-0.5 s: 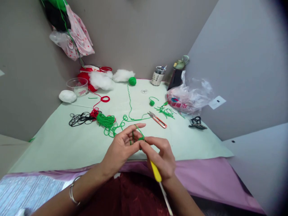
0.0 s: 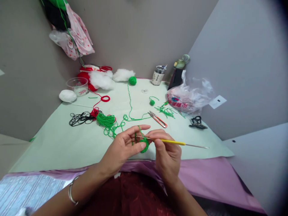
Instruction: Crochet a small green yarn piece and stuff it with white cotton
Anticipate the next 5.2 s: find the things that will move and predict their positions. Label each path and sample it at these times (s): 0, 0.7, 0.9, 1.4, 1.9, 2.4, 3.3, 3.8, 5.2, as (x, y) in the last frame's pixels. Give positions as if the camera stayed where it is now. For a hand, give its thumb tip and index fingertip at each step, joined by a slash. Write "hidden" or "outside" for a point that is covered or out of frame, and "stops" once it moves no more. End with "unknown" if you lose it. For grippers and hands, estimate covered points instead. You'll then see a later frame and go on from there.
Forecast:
yellow-handled crochet hook: (173, 142) (170, 135) (174, 144) (175, 135) (179, 137) (181, 160) (176, 140) (180, 146) (141, 85)
small green crocheted piece: (144, 146) (143, 145) (142, 142) (145, 147) (142, 145) (140, 143) (144, 145) (143, 144) (121, 101)
left hand: (148, 142)/(149, 125) (147, 143)/(149, 125) (148, 143)/(148, 124) (147, 144)/(150, 129) (146, 146)/(150, 130) (144, 143)/(148, 130) (149, 141)/(149, 125) (147, 139)/(154, 126) (125, 94)/(125, 95)
right hand: (157, 138)/(151, 138) (159, 135)/(153, 138) (156, 139)/(150, 138) (164, 134)/(157, 137) (164, 139)/(156, 142) (156, 150)/(147, 150) (160, 136)/(154, 138) (159, 139)/(153, 137) (125, 81)/(123, 86)

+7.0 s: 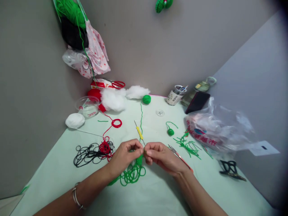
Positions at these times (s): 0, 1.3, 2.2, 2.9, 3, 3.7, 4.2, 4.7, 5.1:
small green crocheted piece: (140, 159) (142, 152) (147, 151) (137, 142) (138, 144) (171, 157) (159, 150) (160, 146) (241, 135)
loose bundle of green yarn: (121, 176) (121, 176) (121, 176) (121, 176) (121, 176) (121, 176) (121, 176) (121, 176) (120, 162)
left hand: (145, 150)/(143, 155) (147, 153)/(146, 146) (152, 155)/(148, 149) (141, 147)/(140, 139) (141, 149)/(142, 140) (196, 199)/(184, 170) (161, 159)/(155, 138) (167, 163)/(164, 153) (142, 165)/(136, 159)
right hand: (146, 152)/(148, 157) (151, 151)/(150, 146) (153, 138)/(153, 144) (171, 134)/(169, 131) (170, 135)/(166, 132) (174, 153)/(173, 142) (183, 172)/(176, 151) (174, 162)/(166, 164) (254, 141)/(232, 144)

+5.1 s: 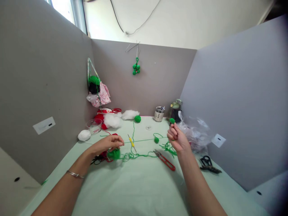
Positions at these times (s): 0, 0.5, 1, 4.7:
small green crocheted piece: (172, 121) (136, 136) (129, 142) (129, 142)
small tuft of white cotton: hidden hidden (118, 115) (139, 140)
loose bundle of green yarn: (114, 154) (115, 145) stops
left hand: (125, 144)/(124, 146) (124, 122)/(124, 120) (121, 114)/(121, 112) (144, 136)/(140, 127)
right hand: (172, 121)/(171, 127) (138, 136)/(140, 140) (133, 121)/(132, 120) (138, 140)/(139, 138)

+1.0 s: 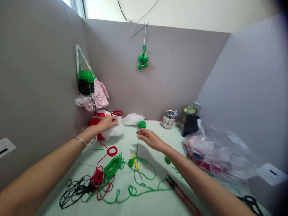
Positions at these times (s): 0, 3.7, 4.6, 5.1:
small tuft of white cotton: (117, 122) (148, 181) (136, 191) (115, 168)
left hand: (121, 122)/(121, 119) (158, 184)/(148, 154) (139, 165)/(143, 164) (116, 149)/(120, 145)
right hand: (136, 136)/(136, 133) (146, 181)/(147, 177) (142, 185)/(135, 177) (143, 171)/(135, 165)

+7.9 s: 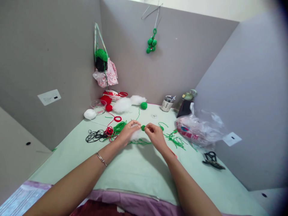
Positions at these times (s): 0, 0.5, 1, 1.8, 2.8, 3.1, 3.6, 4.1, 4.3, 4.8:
small tuft of white cotton: (137, 134) (143, 134) (144, 132) (141, 133) (140, 130) (139, 130) (139, 131) (140, 131) (142, 133) (142, 137)
left hand: (141, 124)/(140, 122) (146, 130)/(150, 128) (146, 130)/(142, 127) (140, 129)/(140, 128) (141, 126)/(140, 122) (140, 123)/(138, 120) (141, 125)/(140, 123) (143, 129)/(139, 128) (142, 124)/(140, 129) (142, 131)/(137, 128)
right hand: (144, 129)/(145, 132) (146, 127)/(146, 130) (149, 125)/(148, 126) (145, 131)/(142, 131) (143, 131)/(143, 132) (141, 131)/(141, 131) (143, 133)/(145, 135) (145, 132)/(145, 132) (147, 133)/(148, 132) (144, 130)/(144, 133)

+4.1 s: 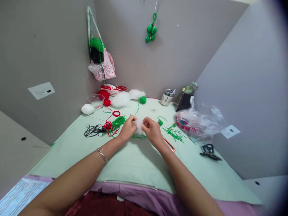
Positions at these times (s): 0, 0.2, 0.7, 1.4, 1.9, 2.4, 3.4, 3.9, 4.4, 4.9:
small tuft of white cotton: (139, 125) (141, 127) (140, 131) (139, 131) (137, 132) (141, 129) (141, 131) (138, 133) (142, 130) (139, 132)

